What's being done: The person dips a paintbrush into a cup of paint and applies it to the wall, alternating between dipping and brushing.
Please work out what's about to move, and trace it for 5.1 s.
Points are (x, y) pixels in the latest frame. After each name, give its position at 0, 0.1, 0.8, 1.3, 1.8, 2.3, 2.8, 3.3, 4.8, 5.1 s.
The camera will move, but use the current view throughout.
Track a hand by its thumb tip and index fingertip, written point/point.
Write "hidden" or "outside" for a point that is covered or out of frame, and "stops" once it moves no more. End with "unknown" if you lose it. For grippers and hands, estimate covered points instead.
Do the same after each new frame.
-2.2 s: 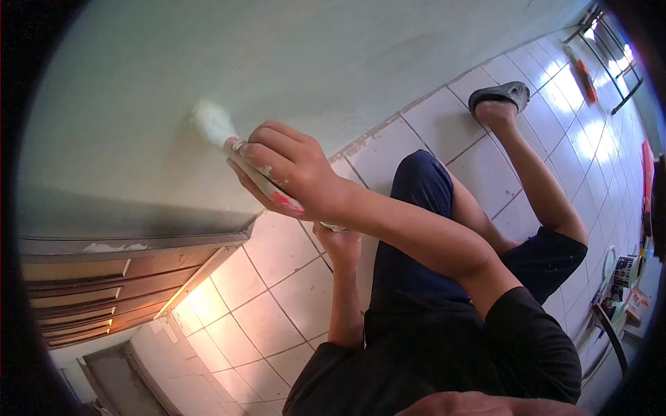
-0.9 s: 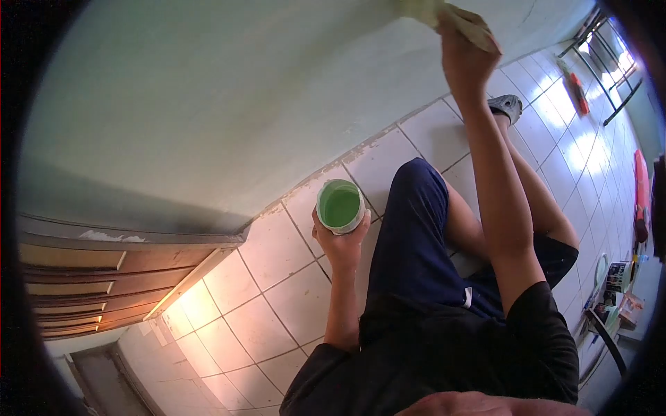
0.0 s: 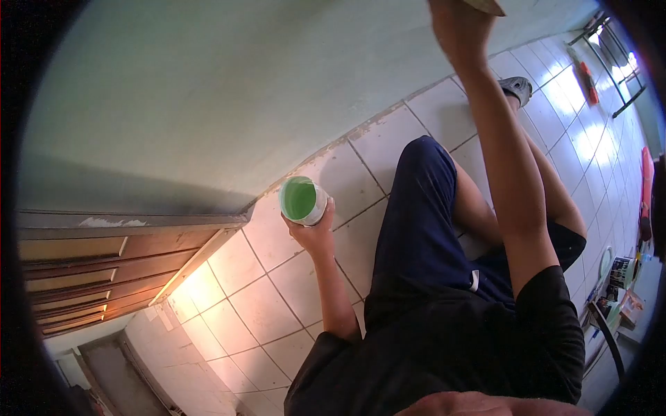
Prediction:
paint-covered flat brush with red handle tip: (479, 4) (501, 2) (325, 22) (360, 39) (417, 36) (360, 73) (457, 5) (266, 125) (488, 39) (420, 58)
white plastic cup of green paint: (305, 202) (309, 200) (338, 191) (337, 195) (333, 195) (343, 193) (341, 192) (341, 203) (354, 189) (360, 181)
left hand: (329, 199)/(292, 195) (333, 199)/(296, 194) (364, 195)/(330, 183) (363, 197)/(331, 186) (359, 197)/(330, 187) (370, 195)/(342, 185) (368, 195)/(340, 184) (369, 201)/(337, 190) (383, 191)/(357, 179) (390, 186)/(356, 166)
right hand: outside outside (322, 31)/(333, 28) (354, 52)/(363, 52) (413, 39)/(419, 36) (355, 84)/(359, 80) (452, 6)/(456, 3) (284, 142)/(276, 118) (481, 39)/(486, 36) (424, 59)/(431, 55)

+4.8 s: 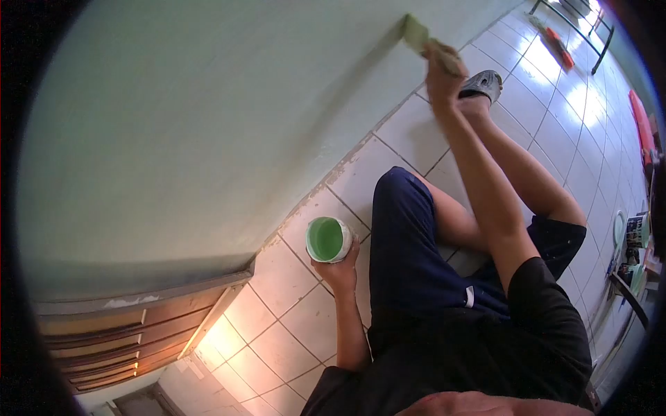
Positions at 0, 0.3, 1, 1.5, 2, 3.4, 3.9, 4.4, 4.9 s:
paint-covered flat brush with red handle tip: (432, 48) (354, 105) (416, 53) (431, 31) (374, 82) (413, 112) (385, 137) (455, 38) (384, 36)
white plastic cup of green paint: (330, 240) (335, 231) (342, 210) (338, 210) (333, 215) (334, 225) (335, 222) (343, 204) (339, 205)
left hand: (357, 237)/(331, 230) (365, 228)/(329, 217) (372, 207)/(336, 196) (369, 208)/(330, 196) (364, 212)/(326, 201) (358, 223)/(335, 216) (359, 221)/(330, 214) (372, 203)/(343, 191) (367, 208)/(334, 192)
right hand: (425, 51)/(429, 45) (359, 104)/(365, 98) (412, 59)/(417, 56) (426, 36)/(432, 31) (375, 93)/(383, 91) (409, 116)/(409, 106) (393, 134)/(386, 132) (458, 35)/(452, 35) (378, 51)/(379, 42)

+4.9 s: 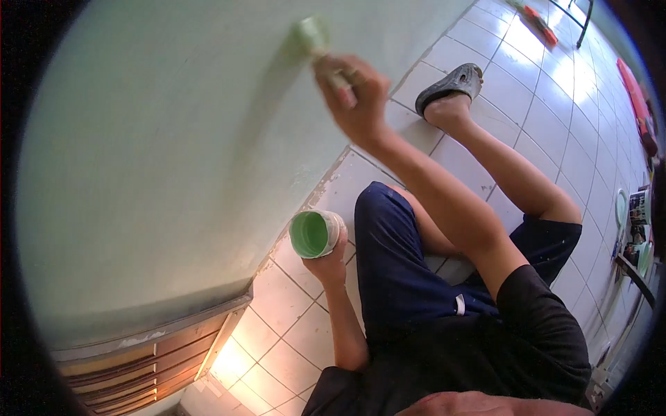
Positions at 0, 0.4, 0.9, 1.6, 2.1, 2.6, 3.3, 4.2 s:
paint-covered flat brush with red handle tip: (326, 60) (338, 50) (335, 19) (415, 62) outside (288, 40) (220, 83) (188, 141)
right hand: (323, 78)/(321, 68) (342, 62)/(342, 55) (332, 32)/(328, 26) (410, 63)/(411, 58) outside (288, 48)/(286, 42) (232, 107)/(225, 115) (200, 171)/(187, 168)

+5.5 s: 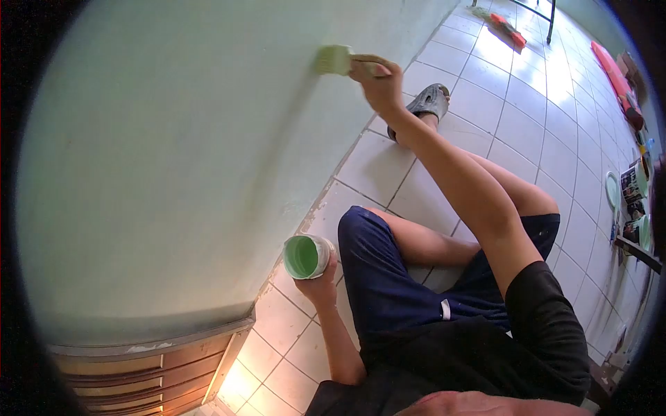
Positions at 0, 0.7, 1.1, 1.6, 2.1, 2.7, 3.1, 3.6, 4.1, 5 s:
paint-covered flat brush with red handle tip: (354, 63) (425, 136) (429, 157) (416, 178) (406, 184) (408, 178) (408, 183) (411, 167) (405, 168) (434, 150)
white plastic cup of green paint: (307, 257) (378, 171) (391, 176) (406, 185) (404, 186) (404, 186) (405, 186) (400, 179) (397, 177) (410, 172)
left hand: (334, 255)/(299, 245) (392, 185)/(365, 162) (405, 189)/(380, 162) (421, 195)/(397, 165) (418, 196)/(394, 166) (417, 195)/(393, 167) (419, 196)/(396, 167) (414, 193)/(391, 170) (414, 195)/(390, 169) (430, 189)/(404, 161)
right hand: (352, 65)/(349, 62) (441, 137)/(435, 129) (439, 162)/(440, 151) (421, 184)/(419, 173) (414, 187)/(413, 185) (419, 182)/(415, 174) (418, 187)/(414, 180) (424, 178)/(422, 167) (419, 181)/(414, 169) (443, 154)/(444, 149)

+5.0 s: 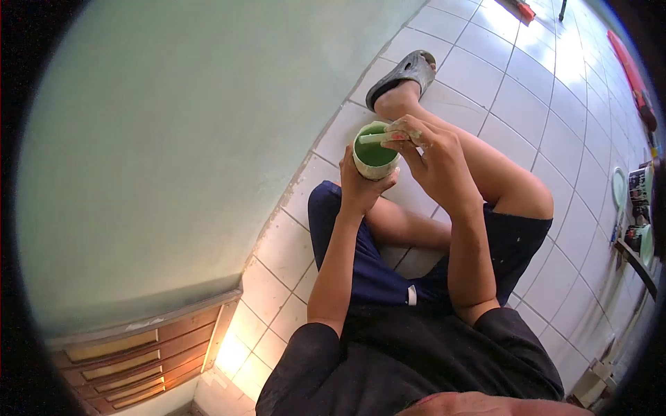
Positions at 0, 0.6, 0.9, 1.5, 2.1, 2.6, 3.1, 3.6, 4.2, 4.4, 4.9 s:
paint-covered flat brush with red handle tip: (384, 136) (433, 103) (370, 104) (311, 122) (439, 71) (394, 81) (413, 82) (418, 86) (427, 89) (424, 96) (388, 66)
white plastic cup of green paint: (376, 153) (409, 122) (376, 132) (333, 135) (404, 107) (379, 112) (381, 113) (389, 115) (384, 112) (386, 112) (367, 107)
left hand: (398, 172)/(370, 141) (423, 145)/(400, 106) (391, 158)/(364, 114) (356, 161)/(335, 118) (423, 138)/(403, 95) (399, 137)/(378, 99) (391, 133)/(368, 97) (398, 134)/(376, 101) (400, 131)/(374, 102) (402, 130)/(375, 102) (386, 122)/(359, 101)
right hand: (396, 141)/(397, 134) (441, 106)/(445, 90) (376, 94)/(380, 85) (319, 126)/(318, 117) (448, 79)/(453, 67) (405, 81)/(408, 74) (431, 79)/(435, 74) (433, 79)/(433, 75) (449, 77)/(450, 84) (442, 86)/(434, 88) (408, 64)/(398, 60)

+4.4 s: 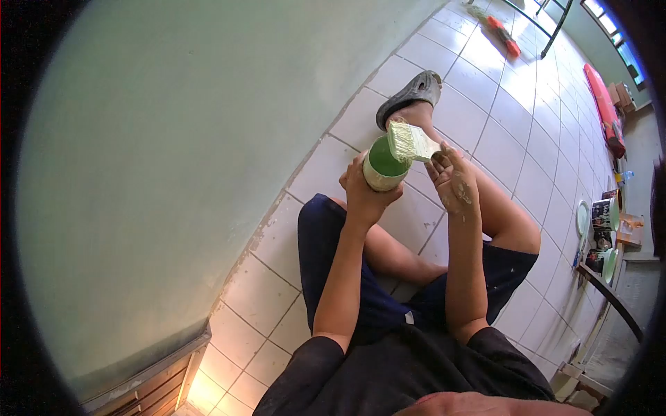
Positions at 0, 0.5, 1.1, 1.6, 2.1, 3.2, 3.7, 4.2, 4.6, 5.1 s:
paint-covered flat brush with red handle tip: (429, 151) (403, 118) (340, 14) (333, 21) (337, 31) (358, 4) (339, 36) (364, 13) outside outside
white plastic cup of green paint: (386, 165) (368, 160) (343, 154) (344, 152) (343, 150) (350, 150) stops
left hand: (401, 187)/(375, 152) (388, 179)/(360, 151) (368, 169)/(334, 147) (369, 166)/(337, 144) (368, 164)/(335, 144) (374, 164)/(345, 144) stops
right hand: (450, 144)/(440, 143) (427, 121)/(415, 113) (337, 22)/(341, 15) (331, 29)/(332, 21) (337, 38)/(336, 31) (361, 8)/outside (334, 46)/(335, 40) (366, 18)/(367, 10) outside outside

